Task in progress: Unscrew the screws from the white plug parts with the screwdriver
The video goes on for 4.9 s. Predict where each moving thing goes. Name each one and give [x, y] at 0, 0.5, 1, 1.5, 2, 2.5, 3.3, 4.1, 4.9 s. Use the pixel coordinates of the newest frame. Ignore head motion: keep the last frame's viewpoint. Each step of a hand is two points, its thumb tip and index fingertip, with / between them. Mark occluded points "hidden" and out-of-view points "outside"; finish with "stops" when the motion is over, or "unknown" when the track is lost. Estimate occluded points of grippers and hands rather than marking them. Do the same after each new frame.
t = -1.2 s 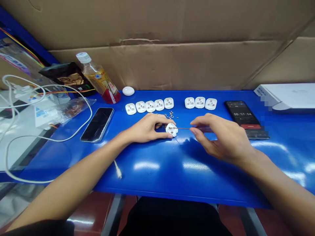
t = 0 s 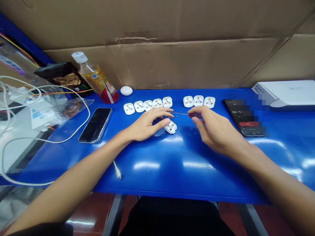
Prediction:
red-handled screwdriver: [190, 115] [192, 115] [192, 132] [191, 131] stops
left hand: [171, 121]/[176, 119] [170, 119]/[174, 114] [173, 138]/[174, 122] stops
right hand: [193, 120]/[188, 114] [196, 119]/[191, 111] [196, 132]/[190, 133] [195, 130]/[190, 131] [188, 136]/[191, 140] [190, 138]/[183, 135] [189, 133]/[187, 125] stops

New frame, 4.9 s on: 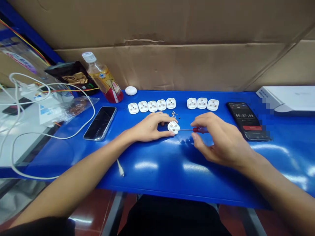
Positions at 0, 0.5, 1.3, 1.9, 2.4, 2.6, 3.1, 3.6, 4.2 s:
red-handled screwdriver: [194, 130] [194, 131] [195, 131] [197, 129] [196, 117] [195, 116] [204, 112] [217, 108] [211, 117]
white plug part: [173, 128] [174, 128] [174, 128] [174, 128] [174, 129] [174, 129] [175, 129] [184, 99] [182, 103]
left hand: [177, 136]/[180, 125] [177, 135]/[180, 124] [177, 135]/[180, 124] [176, 135]/[180, 123] [175, 120]/[180, 120] [174, 118]/[182, 119] [177, 124]/[171, 120] [186, 98]/[184, 97] [188, 98]/[187, 95]
right hand: [194, 133]/[191, 127] [194, 134]/[190, 129] [197, 133]/[193, 132] [200, 131]/[195, 130] [198, 121]/[194, 117] [197, 120]/[193, 117] [207, 115]/[203, 111] [221, 110]/[215, 106] [213, 116]/[210, 116]

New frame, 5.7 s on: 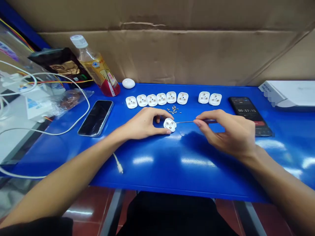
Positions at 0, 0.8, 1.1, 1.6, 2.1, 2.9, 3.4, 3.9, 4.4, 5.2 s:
red-handled screwdriver: [196, 121] [196, 120] [196, 122] [197, 120] [198, 121] [198, 120] [198, 121] [198, 122] [199, 120] [200, 111]
left hand: [173, 133]/[174, 122] [172, 133]/[174, 121] [173, 134]/[176, 123] [174, 132]/[178, 119] [174, 131]/[178, 118] [174, 130]/[178, 118] [175, 130]/[178, 118] [174, 130]/[178, 118] [174, 130]/[178, 118] [175, 126]/[176, 109]
right hand: [196, 122]/[197, 121] [196, 120]/[197, 119] [193, 124]/[197, 127] [197, 126]/[190, 117] [198, 125]/[194, 113] [199, 125]/[196, 113] [200, 123]/[197, 116] [201, 124]/[198, 116] [202, 124]/[199, 117] [203, 116]/[199, 113]

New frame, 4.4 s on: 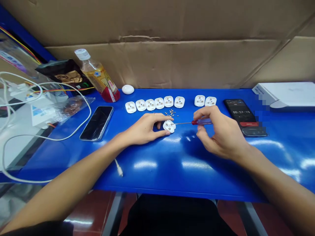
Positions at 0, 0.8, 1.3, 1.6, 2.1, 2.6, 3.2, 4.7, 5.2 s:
red-handled screwdriver: [193, 123] [195, 115] [193, 114] [197, 113] [191, 124] stops
left hand: [172, 133]/[175, 121] [172, 129]/[173, 112] [167, 113]/[177, 114] [165, 109]/[173, 110] [172, 132]/[172, 121] [174, 132]/[176, 122] stops
right hand: [197, 126]/[193, 120] [197, 119]/[194, 116] [195, 118]/[191, 115] [200, 116]/[195, 114] [194, 127]/[188, 127] [189, 126]/[196, 129] [195, 127]/[193, 120] [194, 130]/[188, 122] [195, 126]/[192, 123]

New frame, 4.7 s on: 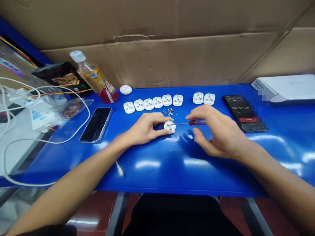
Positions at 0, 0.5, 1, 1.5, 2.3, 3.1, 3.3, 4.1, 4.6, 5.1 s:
red-handled screwdriver: [190, 123] [190, 124] [191, 123] [191, 124] [193, 114] [193, 112] [197, 120] [189, 128] stops
left hand: [173, 133]/[176, 122] [173, 134]/[176, 122] [173, 134]/[175, 122] [174, 134]/[175, 122] [171, 130]/[172, 115] [171, 121]/[174, 113] [172, 131]/[172, 111] [172, 133]/[171, 120] stops
right hand: [193, 128]/[186, 121] [193, 124]/[190, 121] [195, 126]/[187, 121] [193, 127]/[188, 123] [195, 117]/[191, 113] [197, 116]/[192, 112] [200, 119]/[195, 119] [191, 130]/[186, 129] [189, 126]/[190, 127] [186, 132]/[186, 126]

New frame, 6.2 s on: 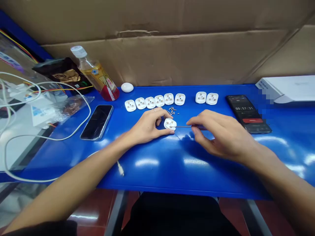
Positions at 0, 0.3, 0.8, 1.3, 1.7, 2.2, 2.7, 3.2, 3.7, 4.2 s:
red-handled screwdriver: [192, 127] [193, 126] [192, 125] [193, 127] [193, 125] [197, 117] [194, 112] [201, 107] [224, 94] [237, 89]
white plug part: [170, 125] [170, 125] [170, 124] [170, 124] [171, 124] [171, 122] [171, 119] [171, 119] [186, 102] hidden
left hand: [176, 132]/[173, 120] [175, 132]/[173, 120] [176, 132]/[172, 120] [175, 132]/[173, 120] [176, 132]/[173, 120] [175, 132]/[175, 116] [178, 128]/[181, 115] [174, 120]/[173, 109] [190, 101]/[188, 100] unknown
right hand: [195, 130]/[188, 125] [194, 129]/[190, 125] [194, 129]/[190, 122] [190, 130]/[189, 122] [190, 129]/[190, 123] [200, 121]/[195, 119] [196, 116]/[189, 106] [204, 111]/[196, 102] [230, 97]/[221, 87] [246, 90]/[236, 80]

